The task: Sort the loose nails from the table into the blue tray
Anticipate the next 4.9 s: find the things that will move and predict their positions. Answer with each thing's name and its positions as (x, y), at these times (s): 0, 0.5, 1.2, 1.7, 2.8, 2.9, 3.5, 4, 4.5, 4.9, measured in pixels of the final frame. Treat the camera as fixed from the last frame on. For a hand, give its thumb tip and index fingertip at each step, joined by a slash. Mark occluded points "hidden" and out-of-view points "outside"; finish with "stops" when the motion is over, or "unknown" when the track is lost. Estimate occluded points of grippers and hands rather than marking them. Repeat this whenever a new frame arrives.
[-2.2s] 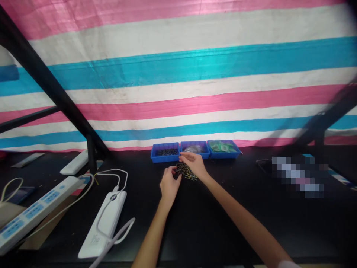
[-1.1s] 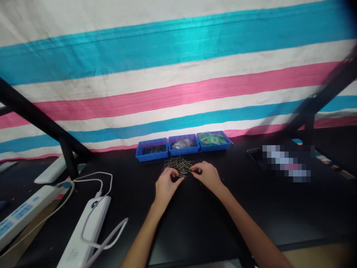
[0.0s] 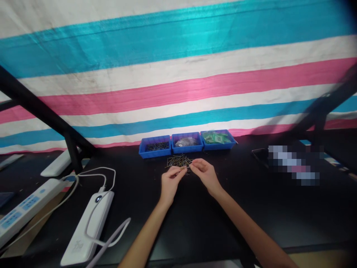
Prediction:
thin metal nail: (188, 167) (187, 167) (186, 170) (185, 171) (185, 168) (184, 169) (182, 162) hidden hidden hidden
left hand: (186, 171)/(187, 168) (185, 171)/(185, 169) (185, 172)/(185, 170) (185, 171)/(185, 171) (184, 170)/(183, 170) (182, 168)/(183, 170) (176, 165)/(177, 166) (162, 164)/(169, 174) (173, 166)/(179, 175) (176, 168)/(180, 175)
right hand: (190, 167)/(192, 164) (190, 168)/(191, 165) (185, 176)/(183, 169) (185, 175)/(183, 176) (189, 169)/(187, 170) (187, 172)/(186, 173) (184, 163)/(183, 160) (176, 156)/(175, 149) (198, 162)/(194, 159) (200, 165)/(196, 161)

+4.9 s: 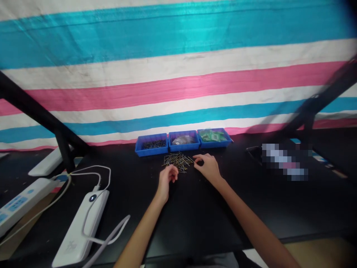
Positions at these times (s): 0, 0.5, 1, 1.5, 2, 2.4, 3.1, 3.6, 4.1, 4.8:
thin metal nail: hidden (194, 161) (192, 160) (186, 166) (184, 168) (184, 164) (173, 160) hidden hidden hidden
left hand: (173, 165)/(177, 173) (169, 164)/(175, 172) (185, 167)/(185, 164) (184, 168)/(184, 165) (184, 169)/(183, 169) (184, 168)/(184, 168) (156, 162)/(166, 165) (163, 163)/(172, 167) (172, 165)/(179, 172) (174, 166)/(182, 172)
right hand: (196, 163)/(193, 158) (196, 164)/(195, 160) (194, 161)/(193, 162) (189, 167)/(187, 168) (187, 172)/(186, 174) (187, 165)/(186, 166) (176, 159)/(173, 159) (187, 162)/(184, 158) (190, 167)/(185, 162) (191, 165)/(187, 164)

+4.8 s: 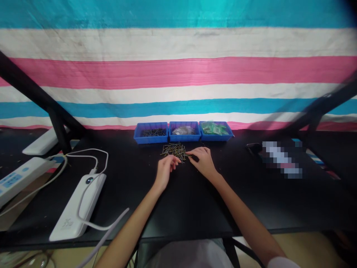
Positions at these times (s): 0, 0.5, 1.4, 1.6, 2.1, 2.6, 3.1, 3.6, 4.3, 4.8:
thin metal nail: (186, 155) (186, 153) (184, 157) (184, 156) (183, 158) (184, 151) (165, 134) hidden hidden hidden
left hand: (174, 156)/(180, 162) (182, 161)/(184, 154) (184, 162)/(183, 159) (183, 160)/(182, 158) (183, 158)/(181, 157) (178, 155)/(174, 150) (163, 151)/(165, 148) (171, 155)/(173, 153) (167, 153)/(171, 152) (173, 155)/(175, 155)
right hand: (190, 156)/(186, 154) (189, 154)/(187, 154) (186, 158)/(184, 157) (187, 156)/(184, 156) (184, 161)/(182, 163) (186, 154)/(184, 152) (167, 143)/(165, 133) (188, 155)/(185, 152) (190, 156)/(188, 155) (189, 159)/(189, 154)

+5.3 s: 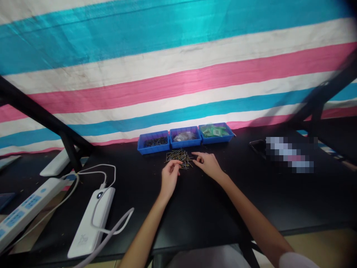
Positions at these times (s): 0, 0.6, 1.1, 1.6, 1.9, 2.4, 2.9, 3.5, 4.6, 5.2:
thin metal nail: hidden (191, 162) (192, 162) (191, 165) (188, 165) (187, 165) (185, 162) (188, 164) (168, 149) hidden
left hand: (179, 164)/(183, 164) (182, 165)/(182, 160) (181, 164)/(180, 159) (185, 164)/(183, 157) (188, 166)/(189, 165) (187, 166)/(187, 165) (182, 163)/(183, 161) (189, 168)/(187, 167) (163, 160)/(170, 160) (192, 174)/(192, 181)
right hand: (195, 161)/(192, 155) (195, 163)/(194, 163) (195, 162)/(194, 163) (193, 165)/(193, 164) (189, 168)/(189, 168) (189, 169)/(189, 170) (189, 163)/(188, 164) (188, 162)/(187, 163) (170, 151)/(168, 146) (190, 157)/(190, 155)

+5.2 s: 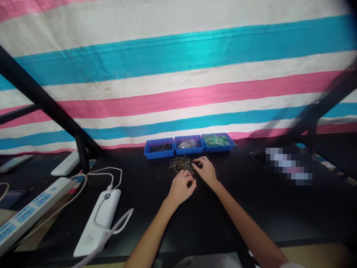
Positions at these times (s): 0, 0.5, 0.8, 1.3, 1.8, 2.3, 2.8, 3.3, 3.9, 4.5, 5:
thin metal nail: hidden (194, 161) (188, 163) (187, 166) (185, 167) (188, 166) (170, 151) hidden hidden hidden hidden
thin metal nail: hidden hidden hidden (191, 180) (191, 180) (191, 180) (191, 180) (191, 180) (191, 180) (189, 180) (186, 168)
left hand: (195, 180)/(195, 186) (188, 172)/(191, 177) (188, 170)/(187, 167) (187, 169)/(185, 166) (184, 167)/(185, 166) (188, 170)/(189, 170) (164, 163)/(167, 161) (171, 166)/(174, 164) (172, 165)/(177, 165) (171, 165)/(175, 168) (187, 169)/(188, 169)
right hand: (193, 164)/(193, 162) (197, 161)/(196, 162) (192, 164)/(190, 165) (191, 167)/(189, 167) (186, 172)/(185, 172) (189, 165)/(188, 164) (173, 152)/(172, 149) (190, 175)/(186, 174) (198, 180)/(193, 176) (193, 183)/(192, 184) (186, 170)/(185, 171)

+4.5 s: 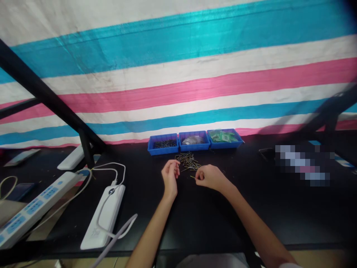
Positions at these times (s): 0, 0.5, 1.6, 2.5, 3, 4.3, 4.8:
thin metal nail: (194, 177) (192, 166) (191, 164) (195, 160) (194, 164) (191, 163) (178, 156)
left hand: (175, 162)/(179, 164) (193, 166)/(193, 166) (191, 165)/(191, 163) (185, 161)/(186, 162) (193, 168)/(193, 167) (189, 165)/(187, 162) (167, 157)/(170, 156)
right hand: (199, 180)/(197, 181) (192, 167)/(190, 169) (193, 164)/(192, 165) (196, 161)/(194, 160) (196, 163)/(195, 164) (193, 164)/(192, 164) (179, 157)/(178, 155)

